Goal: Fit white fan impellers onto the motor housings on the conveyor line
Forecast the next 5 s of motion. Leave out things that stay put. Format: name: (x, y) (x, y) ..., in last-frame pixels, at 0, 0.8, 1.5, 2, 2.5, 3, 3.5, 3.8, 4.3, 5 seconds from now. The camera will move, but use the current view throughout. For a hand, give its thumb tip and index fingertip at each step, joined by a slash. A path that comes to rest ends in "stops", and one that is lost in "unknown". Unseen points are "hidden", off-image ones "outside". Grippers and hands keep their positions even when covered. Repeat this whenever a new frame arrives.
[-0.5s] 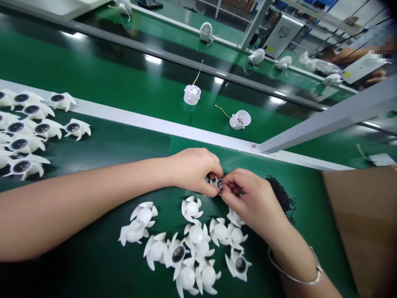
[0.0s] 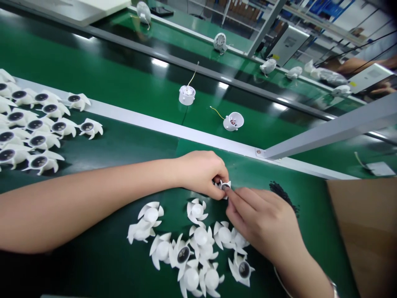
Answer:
white motor housing with wire: (233, 122) (276, 143) (239, 176) (247, 141) (135, 57) stops
white fan impeller: (197, 211) (197, 211) (197, 211) (197, 211) (218, 186) (225, 188) (226, 183) (225, 185) stops
left hand: (221, 193)/(225, 188) (238, 182)/(231, 170) (237, 178)/(231, 165) (203, 224)/(222, 200) (218, 196)/(231, 192) (225, 186)/(234, 192) (226, 198)/(233, 183) (225, 196)/(240, 178) (230, 201)/(244, 175) (221, 206)/(239, 184)
right hand: (236, 198)/(229, 192) (261, 141)/(273, 124) (240, 186)/(235, 180) (261, 173)/(266, 152) (284, 198)/(275, 187) (285, 204)/(274, 196) (251, 193)/(248, 184) (234, 189)/(232, 183) (237, 190)/(234, 183) (326, 165)/(332, 160)

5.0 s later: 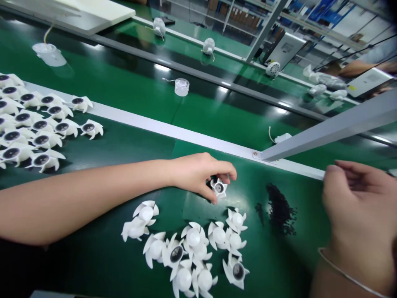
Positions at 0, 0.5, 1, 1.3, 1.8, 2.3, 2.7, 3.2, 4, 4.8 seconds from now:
white motor housing with wire: (283, 138) (275, 137) (274, 186) (224, 184) (223, 195) (242, 110) stops
pile of white fan impellers: (192, 245) (192, 245) (192, 245) (192, 245) (192, 245) (192, 245) (188, 222) (205, 206) (194, 211) (194, 211)
white fan impeller: hidden hidden hidden hidden hidden hidden hidden (248, 185) (237, 170) (239, 175)
left hand: (215, 206)/(233, 185) (218, 204)/(228, 186) (233, 160)/(230, 158) (229, 181)/(230, 169) (224, 178)/(224, 164) outside/(191, 216) (188, 256)/(186, 204) (232, 194)/(238, 172) (241, 178)/(240, 172) (241, 181)/(246, 174)
right hand: (321, 167)/(327, 162) (275, 134)/(279, 133) (264, 195)/(269, 184) (229, 194)/(225, 188) (225, 201)/(223, 196) (237, 286)/(229, 214) (200, 247)/(208, 198) (281, 198)/(267, 183) (274, 207)/(259, 195) (275, 204)/(261, 191)

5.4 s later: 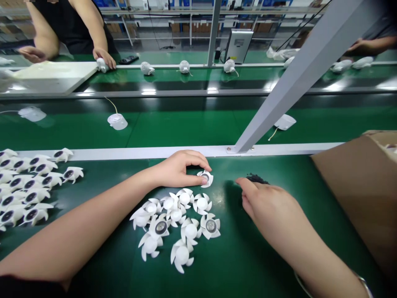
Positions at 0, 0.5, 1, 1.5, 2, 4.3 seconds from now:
white fan impeller: (205, 178) (211, 190) (209, 190) (210, 190) (209, 190) hidden
white motor housing with wire: (285, 123) (285, 123) (285, 123) (285, 123) (285, 118) (115, 106)
left hand: (208, 183)/(213, 174) (207, 194)/(225, 169) (205, 195)/(225, 159) (206, 197)/(224, 165) (208, 197)/(224, 168) (202, 152)/(198, 147)
right hand: (254, 196)/(242, 191) (221, 190)/(217, 181) (217, 192)/(209, 183) (263, 142)/(264, 131) (283, 117)/(290, 105) unknown

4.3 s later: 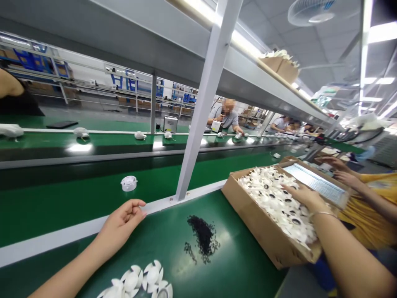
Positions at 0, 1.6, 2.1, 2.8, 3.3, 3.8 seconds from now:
handful of white fan impellers: hidden hidden (298, 186) (302, 167) (140, 250) (116, 267)
left hand: (149, 211)/(147, 207) (152, 219)/(151, 221) (154, 217)/(151, 220) (152, 219)/(151, 222) (135, 209)/(153, 207) (131, 206)/(150, 225)

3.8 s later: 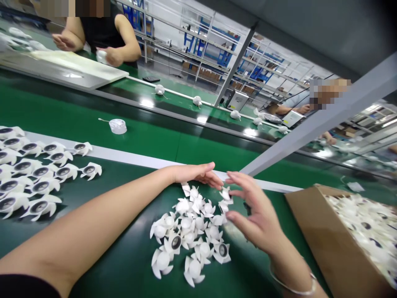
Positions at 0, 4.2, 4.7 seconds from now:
left hand: (218, 164)/(223, 188) (220, 184)/(219, 185) (220, 186)/(219, 186)

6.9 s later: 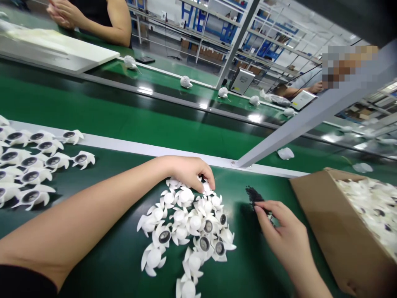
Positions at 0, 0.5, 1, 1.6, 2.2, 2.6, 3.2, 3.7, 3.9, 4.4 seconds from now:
white fan impeller: (207, 188) (212, 186) (214, 176) (218, 173) (217, 173) (217, 173) (218, 173) (218, 175) stops
white motor housing with wire: (285, 153) (285, 153) (285, 153) (285, 153) (285, 153) (285, 153) (285, 153) (285, 153) (217, 138) (228, 164)
left hand: (203, 190)/(214, 192) (208, 190)/(219, 184) (221, 170)/(212, 173) (219, 178)/(220, 171) (217, 176)/(218, 175) (217, 176)/(216, 175) (217, 177)/(220, 174) (217, 179)/(220, 171) (217, 179)/(220, 171) (215, 189)/(216, 167)
right hand: (257, 209)/(255, 206) (246, 207)/(242, 207) (243, 194)/(241, 196) (222, 170)/(219, 173) (222, 171)/(220, 173) (222, 171)/(220, 174) (223, 175)/(219, 176) (233, 161)/(229, 151) (223, 148)/(218, 132) (229, 172)/(232, 165)

